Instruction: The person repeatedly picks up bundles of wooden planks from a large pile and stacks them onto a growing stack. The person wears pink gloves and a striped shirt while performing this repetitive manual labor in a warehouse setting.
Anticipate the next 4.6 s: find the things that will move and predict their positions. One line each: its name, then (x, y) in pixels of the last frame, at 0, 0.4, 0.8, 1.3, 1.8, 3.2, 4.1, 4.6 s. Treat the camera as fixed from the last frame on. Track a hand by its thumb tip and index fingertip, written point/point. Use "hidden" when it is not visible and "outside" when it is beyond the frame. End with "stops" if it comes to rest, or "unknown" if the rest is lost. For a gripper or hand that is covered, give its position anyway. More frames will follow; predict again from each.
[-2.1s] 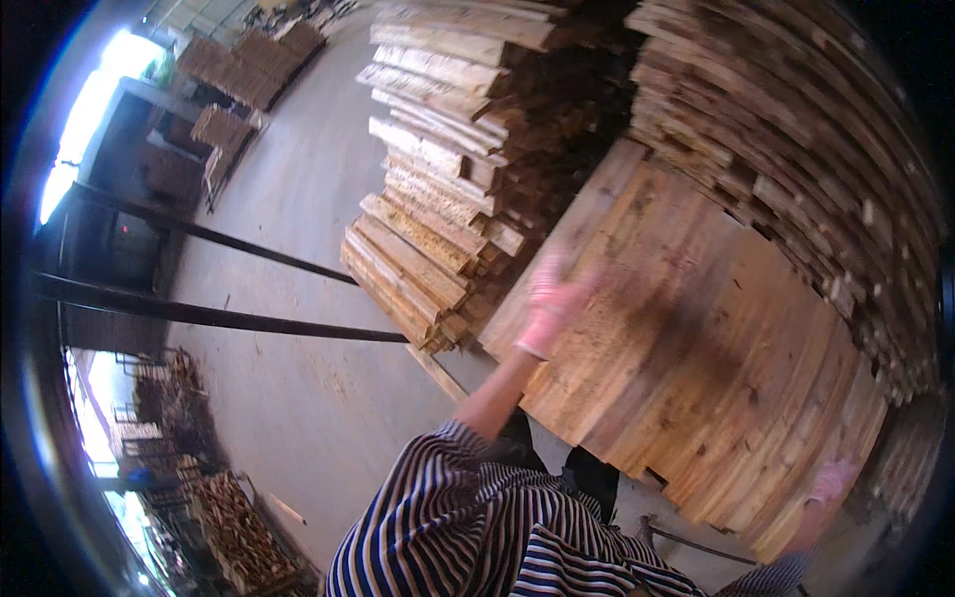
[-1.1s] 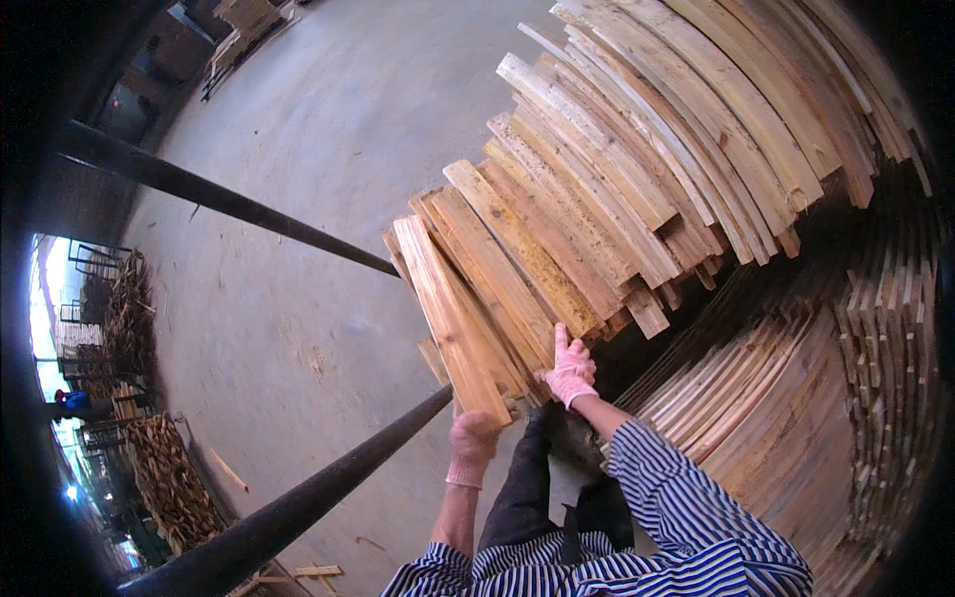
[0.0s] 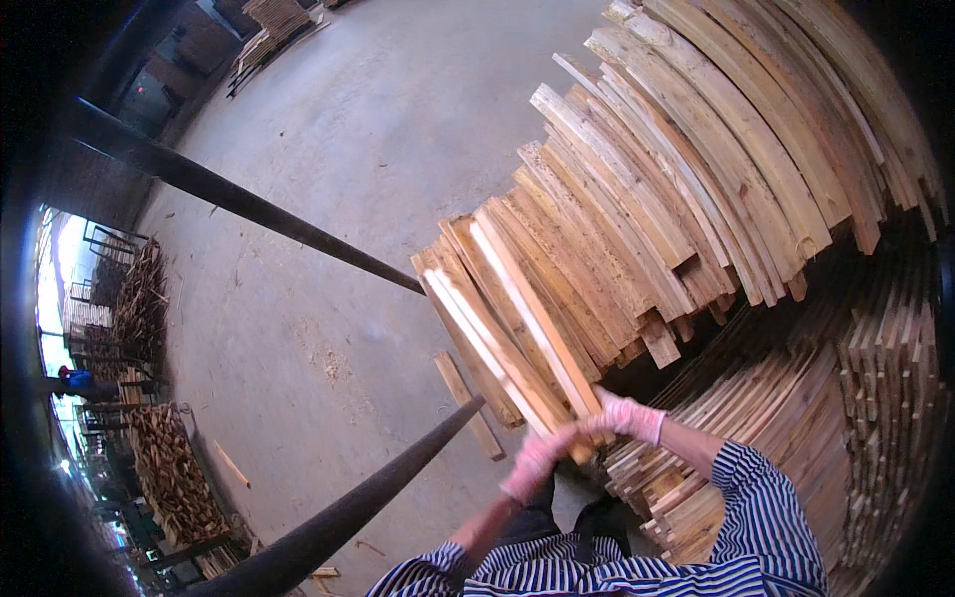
small bundle of wooden planks: (515, 336) (521, 369) (719, 253) (886, 427) (800, 489) (779, 545) (814, 419) (823, 417)
light wooden plank: hidden hidden hidden hidden hidden hidden (817, 521) (814, 499)
left hand: (553, 425)/(548, 411) (510, 361)/(523, 354) (743, 412)/(751, 370) (818, 525)/(843, 482) (782, 512)/(819, 480) (751, 592)/(786, 560) (810, 449)/(836, 426) (816, 466)/(843, 429)
right hand: (574, 433)/(581, 396) (576, 492)/(606, 453) (747, 529)/(815, 435) (814, 538)/(840, 506) outside outside/(803, 578) (815, 554)/(836, 532) (818, 542)/(837, 525)

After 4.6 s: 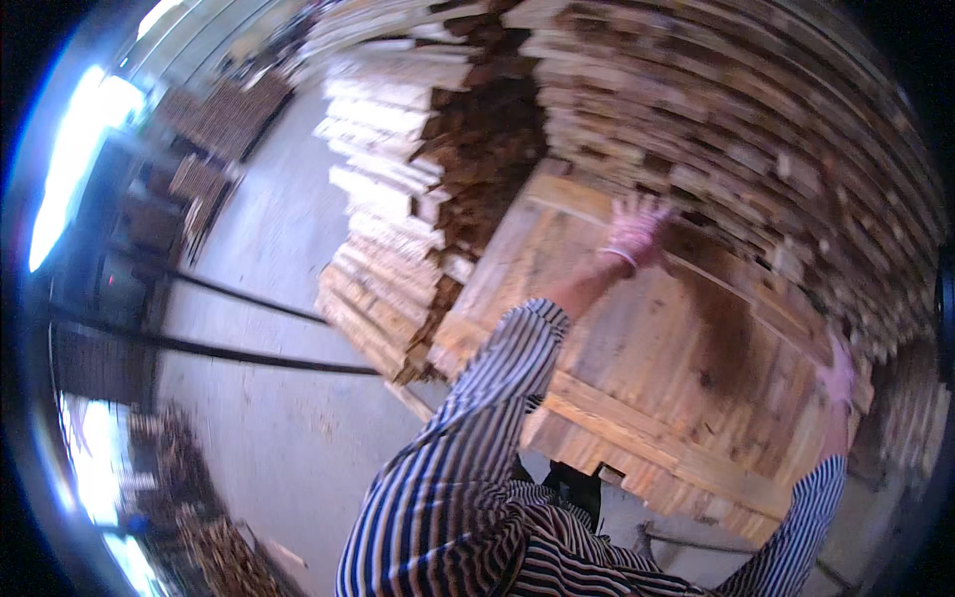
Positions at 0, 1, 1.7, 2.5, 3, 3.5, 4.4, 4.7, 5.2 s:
small bundle of wooden planks: (619, 221) hidden hidden hidden hidden hidden (674, 239) stops
light wooden plank: (791, 328) hidden hidden hidden hidden (817, 339) stops
bundle of knotty wooden planks: hidden (386, 330) (405, 322) (402, 324) (423, 336) (403, 115) (517, 264) (517, 277) (520, 301)
left hand: (655, 268)/(656, 210) (380, 317)/(374, 334) (357, 315)/(375, 314) (364, 322)/(378, 318) (351, 315)/(373, 314) (407, 249)/(424, 225) (630, 316)/(630, 268) (614, 304)/(606, 258) (550, 296)/(528, 262)
right hand: (816, 366)/(829, 329) (418, 321)/(446, 318) (411, 332)/(431, 334) (375, 313)/(402, 294) (362, 308)/(384, 304) (389, 224)/(426, 165) (651, 353)/(685, 328) (681, 357)/(728, 339) (645, 359)/(698, 332)

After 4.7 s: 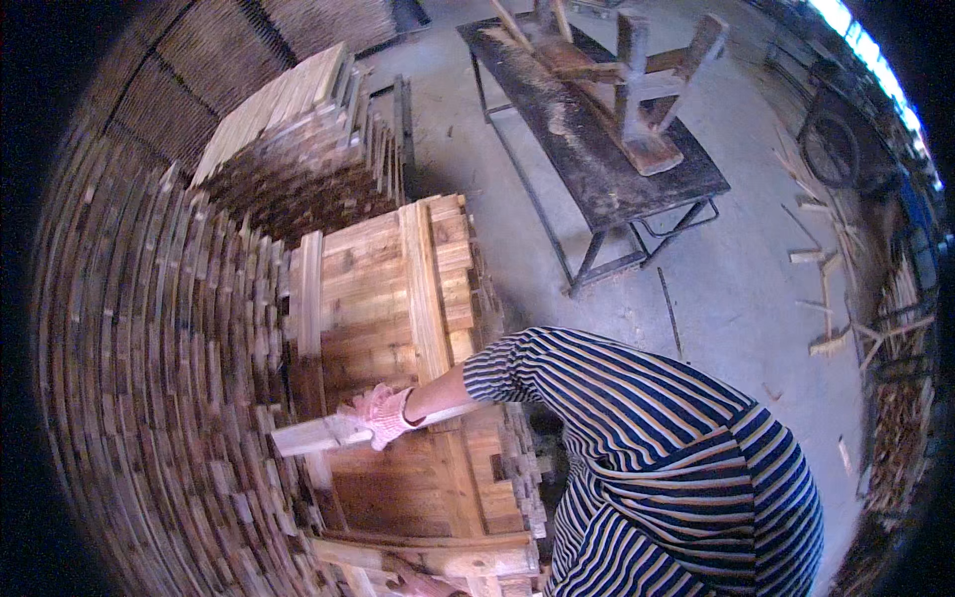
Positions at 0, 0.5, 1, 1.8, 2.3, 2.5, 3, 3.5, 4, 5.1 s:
bundle of knotty wooden planks: (425, 555) (440, 548) (436, 556) (426, 540) (425, 530) (417, 504) (422, 514) (425, 540) stops
left hand: (384, 511)/(360, 523) (409, 553)/(398, 571) (419, 591)/outside (406, 581)/(407, 577) (407, 570)/(411, 567) (411, 571)/(407, 566) (398, 576)/(404, 579) (569, 596)/(577, 575) (590, 579)/(583, 566) outside
right hand: (385, 445)/(352, 406) (401, 481)/(355, 456) (426, 542)/(390, 519) (355, 426)/(324, 386) (393, 528)/(364, 506) (374, 414)/(343, 381) (389, 519)/(361, 492) outside (577, 593)/(539, 588) outside

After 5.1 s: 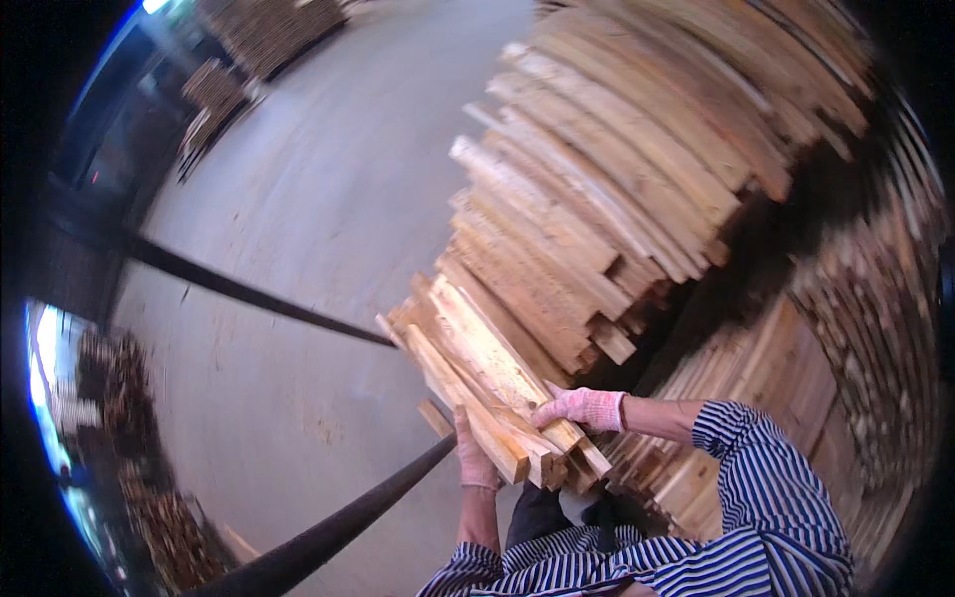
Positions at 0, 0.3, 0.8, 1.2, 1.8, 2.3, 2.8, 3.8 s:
bundle of yellowish wooden planks: (492, 381) (574, 314) (823, 341) (831, 444) (815, 495) (776, 453) (742, 431) (746, 422)
left hand: (452, 411)/(480, 393) (505, 380)/(509, 331) (820, 421)/(805, 401) (830, 461)/(816, 449) (822, 488)/(814, 483) (798, 453)/(795, 442) (759, 407)/(758, 412) (765, 383)/(764, 388)
right hand: (536, 422)/(533, 391) (667, 457)/(659, 341) (790, 393)/(801, 368) (831, 469)/(832, 439) (824, 507)/(833, 510) (808, 518)/(830, 508) (787, 445)/(802, 431) (802, 492)/(817, 488)

